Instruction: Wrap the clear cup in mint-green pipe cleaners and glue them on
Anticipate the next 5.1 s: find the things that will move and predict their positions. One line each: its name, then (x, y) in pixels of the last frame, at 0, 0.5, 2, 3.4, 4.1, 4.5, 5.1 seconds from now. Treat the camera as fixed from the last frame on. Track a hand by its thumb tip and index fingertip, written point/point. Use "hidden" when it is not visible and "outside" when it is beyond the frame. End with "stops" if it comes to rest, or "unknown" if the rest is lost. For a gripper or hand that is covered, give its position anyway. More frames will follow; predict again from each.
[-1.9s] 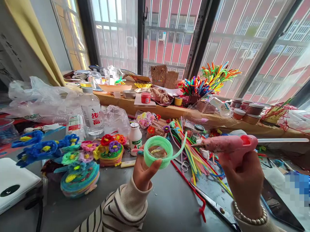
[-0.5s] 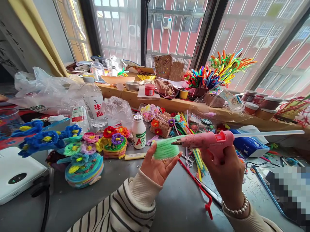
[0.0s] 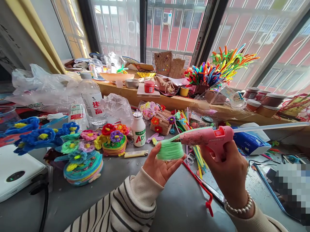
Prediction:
right hand: (201, 146)/(214, 145) (200, 148)/(212, 145) (207, 146)/(212, 141) (211, 146)/(216, 138) (214, 146)/(217, 139) stops

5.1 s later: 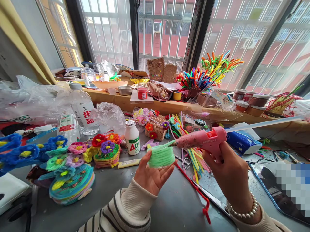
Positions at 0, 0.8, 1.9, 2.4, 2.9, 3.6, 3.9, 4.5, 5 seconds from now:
clear cup wrapped in mint-green pipe cleaners: (161, 156) (161, 156) (161, 156) (157, 153) (139, 144) (168, 163) (171, 169) (174, 173) (175, 178)
pink hot glue gun: (203, 140) (204, 140) (204, 140) (210, 135) (193, 156) (195, 175) stops
left hand: (153, 150)/(166, 150) (153, 152)/(164, 151) (151, 152)/(164, 149) (146, 151)/(165, 145) (129, 143)/(147, 137) (159, 161)/(171, 153) (163, 166)/(176, 159) (164, 169)/(182, 162) (162, 171)/(187, 168)
right hand: (207, 149)/(209, 145) (207, 148)/(210, 144) (209, 148)/(211, 142) (206, 142)/(216, 146) (194, 162)/(203, 167) (193, 170)/(191, 168) (197, 167)/(200, 179) (198, 169)/(203, 173) (198, 174)/(203, 179)

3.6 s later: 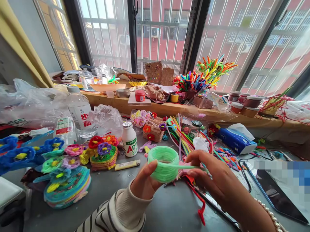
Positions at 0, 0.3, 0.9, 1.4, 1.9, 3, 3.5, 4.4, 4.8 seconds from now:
clear cup wrapped in mint-green pipe cleaners: (164, 164) (166, 169) (169, 173) (170, 177) (169, 181) (171, 169) (168, 168) stops
left hand: (155, 161)/(167, 154) (158, 166)/(172, 159) (159, 169)/(177, 162) (157, 171)/(181, 167) (156, 172)/(184, 170) (154, 158)/(179, 167) (162, 173)/(174, 165) (164, 174)/(175, 169) (160, 170)/(173, 165)
right hand: (187, 169)/(186, 167) (191, 166)/(194, 178) (192, 168)/(197, 172) (191, 173)/(197, 178) (190, 175)/(191, 165) (183, 176)/(184, 178) (178, 183)/(180, 186) stops

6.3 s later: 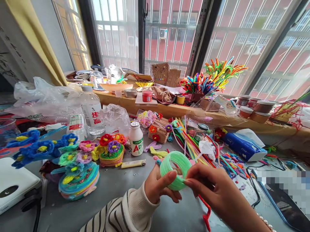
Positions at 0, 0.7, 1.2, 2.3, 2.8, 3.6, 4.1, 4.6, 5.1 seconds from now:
clear cup wrapped in mint-green pipe cleaners: (176, 170) (176, 170) (175, 171) (179, 176) (179, 176) (180, 176) (178, 174) (175, 170) (176, 170)
left hand: (176, 171)/(176, 164) (164, 160)/(179, 165) (165, 163)/(179, 165) (169, 187)/(183, 164) (166, 186)/(183, 164) (167, 183)/(182, 163) (168, 186)/(179, 165) (172, 182)/(175, 160) (172, 168)/(180, 163)
right hand: (185, 181)/(188, 189) (185, 182)/(189, 190) (186, 185)/(189, 193) (193, 199)/(192, 203) (194, 202)/(194, 206) (194, 203)/(194, 205) (194, 195)/(192, 198) (194, 192)/(189, 187) (189, 177)/(188, 181)

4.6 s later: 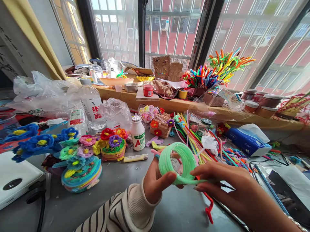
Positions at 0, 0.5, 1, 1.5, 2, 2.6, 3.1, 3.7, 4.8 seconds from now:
clear cup wrapped in mint-green pipe cleaners: (178, 164) (179, 164) (179, 163) (178, 162) (180, 166) (185, 177) (186, 185) (191, 185) (192, 185)
left hand: (175, 176)/(177, 154) (175, 162)/(183, 158) (178, 167)/(173, 146) (177, 169)/(180, 152) (177, 169)/(184, 158) (174, 177)/(197, 169) (172, 192)/(201, 174) (186, 206)/(187, 146) (186, 202)/(190, 157)
right hand: (198, 187)/(192, 182) (193, 171)/(192, 175) (189, 173)/(189, 176) (193, 178)/(190, 169) (200, 178)/(201, 185) (200, 193)/(198, 176) (225, 188)/(223, 178) (214, 159)/(218, 144) (207, 167)/(209, 154)

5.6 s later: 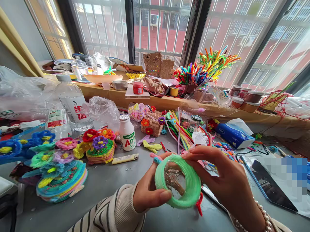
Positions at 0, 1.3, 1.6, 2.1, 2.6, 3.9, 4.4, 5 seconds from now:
clear cup wrapped in mint-green pipe cleaners: (178, 181) (173, 174) (173, 175) (173, 172) (173, 170) (176, 181) (179, 186) (162, 162)
left hand: (170, 196)/(177, 153) (164, 160)/(184, 174) (164, 160)/(185, 177) (165, 161)/(183, 171) (166, 170)/(180, 165) (169, 204)/(168, 144) (174, 207)/(174, 145) (153, 170)/(166, 155)
right hand: (193, 162)/(191, 157) (182, 160)/(181, 152) (181, 162)/(181, 155) (182, 156)/(183, 150) (201, 141)/(198, 141) (251, 124)/(257, 125) (195, 161)/(194, 163) (208, 163)/(214, 173)

